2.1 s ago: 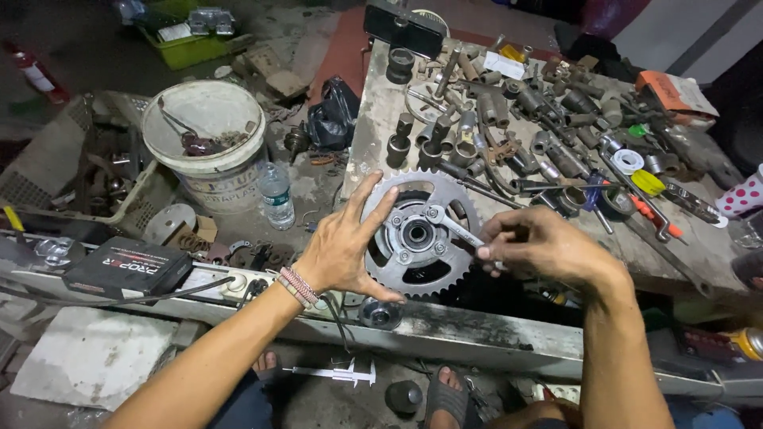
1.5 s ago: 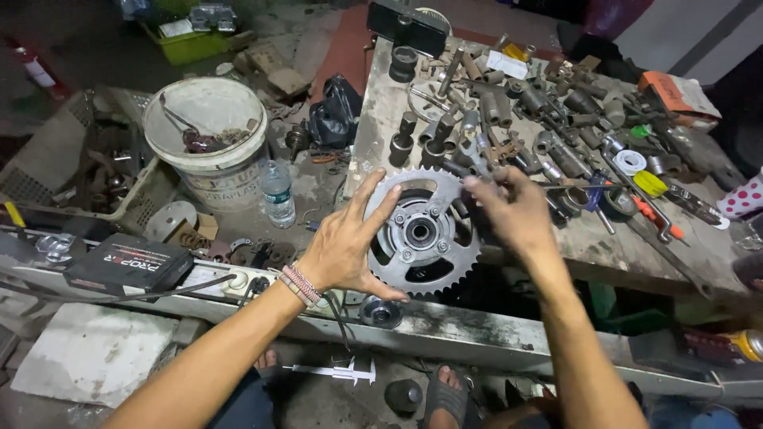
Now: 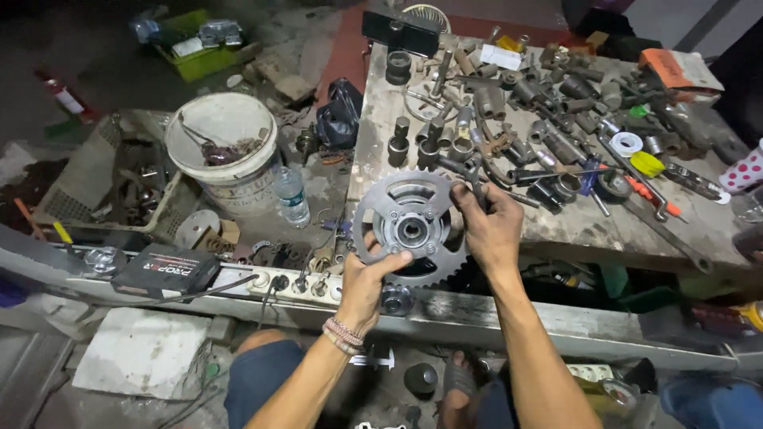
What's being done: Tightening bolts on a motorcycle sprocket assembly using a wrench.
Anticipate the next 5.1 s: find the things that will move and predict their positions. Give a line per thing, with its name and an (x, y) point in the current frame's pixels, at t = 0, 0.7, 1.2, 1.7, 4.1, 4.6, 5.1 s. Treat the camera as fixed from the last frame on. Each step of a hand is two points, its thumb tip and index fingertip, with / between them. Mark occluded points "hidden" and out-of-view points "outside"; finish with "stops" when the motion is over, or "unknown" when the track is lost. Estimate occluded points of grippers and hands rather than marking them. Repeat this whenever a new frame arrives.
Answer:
silver open-end wrench: (479, 193) (493, 204) (487, 206) (489, 200) hidden hidden hidden
left hand: (415, 251)/(395, 221) (413, 234)/(389, 219) (421, 255)/(383, 272) (408, 239)/(397, 247) (417, 248)/(407, 264) (418, 240)/(407, 256) (412, 247)/(407, 259)
right hand: (449, 183)/(459, 210) (475, 190)/(463, 211) (478, 210)/(473, 236) (489, 200)/(476, 206) unknown

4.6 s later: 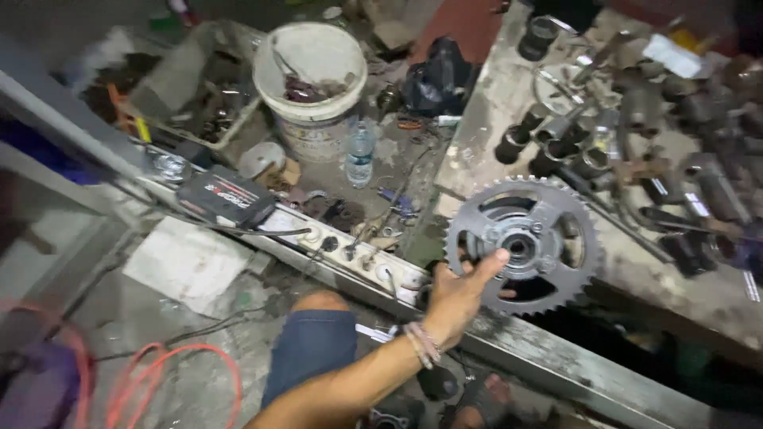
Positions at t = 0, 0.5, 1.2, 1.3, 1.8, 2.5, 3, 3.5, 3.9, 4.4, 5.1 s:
silver open-end wrench: hidden hidden (648, 258) (626, 255) (621, 234) (593, 221) (582, 207) (576, 193) (580, 192) (591, 191) (568, 190)
left hand: (511, 258)/(485, 267) (500, 263)/(485, 271) (498, 255)/(463, 252) (498, 257)/(452, 256) (499, 256)/(448, 256) (496, 255)/(464, 281) (496, 256)/(473, 280) (497, 256)/(484, 268) (496, 258)/(466, 275) stops

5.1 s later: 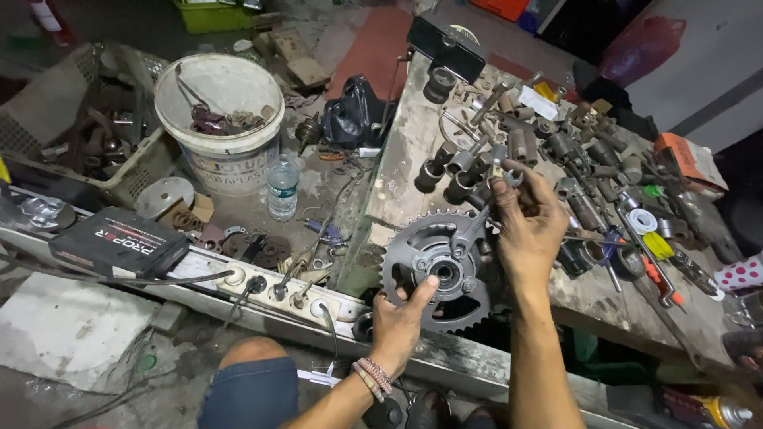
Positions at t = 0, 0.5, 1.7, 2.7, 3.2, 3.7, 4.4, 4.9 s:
silver open-end wrench: (485, 213) (489, 219) (497, 274) (500, 221) (498, 221) (504, 250) (470, 291) (519, 283)
right hand: (497, 185)/(503, 166) (503, 198)/(511, 182) (504, 295)/(498, 288) (505, 217)/(516, 217) (502, 217)/(510, 218) (516, 250)/(520, 251) (470, 309)/(477, 315) (536, 293)/(531, 280)

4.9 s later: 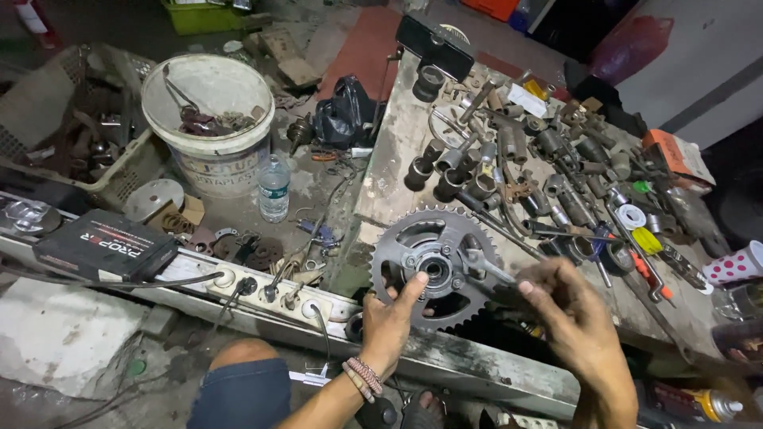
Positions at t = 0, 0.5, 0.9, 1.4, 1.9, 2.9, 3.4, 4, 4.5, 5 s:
silver open-end wrench: (508, 280) (504, 261) (487, 224) (461, 247) (446, 236) (445, 235) (465, 258) (473, 310) (477, 271) (466, 277)
left hand: (421, 276)/(392, 296) (421, 277)/(397, 293) (421, 276)/(397, 293) (422, 276)/(404, 290) (422, 277)/(400, 289) (420, 277)/(399, 291) (422, 278)/(413, 286) (422, 278)/(405, 295) stops
right hand: (524, 289)/(520, 277) (508, 272)/(509, 247) (492, 241)/(496, 206) (457, 273)/(454, 239) (464, 275)/(451, 235) (472, 264)/(456, 234) (462, 277)/(455, 244) (467, 282)/(471, 257) (466, 273)/(462, 245) (453, 278)/(455, 251)

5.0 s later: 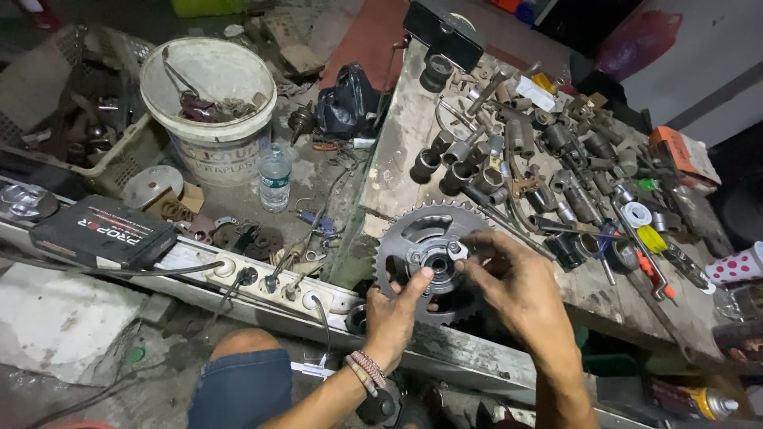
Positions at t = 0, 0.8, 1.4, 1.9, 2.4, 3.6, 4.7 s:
silver open-end wrench: (473, 269) (489, 262) (481, 260) (455, 300) (475, 247) (453, 228) (473, 277)
right hand: (460, 270)/(462, 243) (479, 265)/(477, 239) (470, 267)/(468, 240) (459, 275)/(464, 250) (481, 267)/(470, 235) (498, 266)/(456, 227) (454, 272)/(464, 249)

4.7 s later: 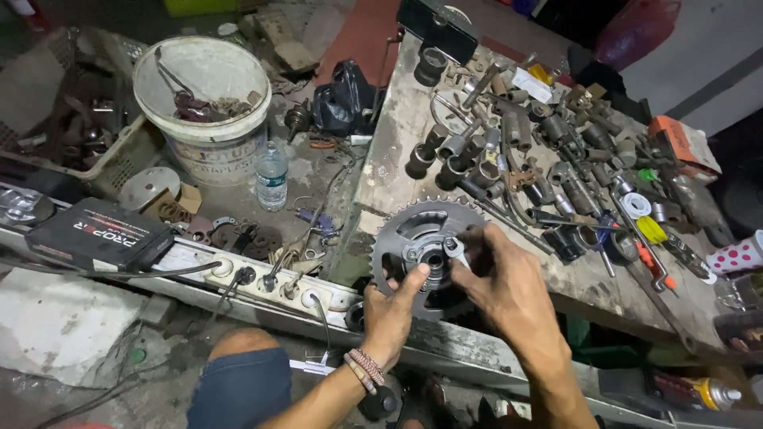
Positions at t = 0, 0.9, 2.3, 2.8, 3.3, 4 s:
silver open-end wrench: (470, 273) (464, 241) (461, 228) (449, 223) stops
left hand: (423, 267)/(402, 281) (424, 268)/(407, 277) (423, 268)/(402, 273) (423, 267)/(403, 285) (424, 264)/(408, 265) (424, 269)/(402, 283)
right hand: (451, 268)/(460, 245) (460, 263)/(455, 230) (479, 254)/(471, 219) (470, 260)/(459, 227) (482, 248)/(445, 223) (486, 257)/(466, 202)

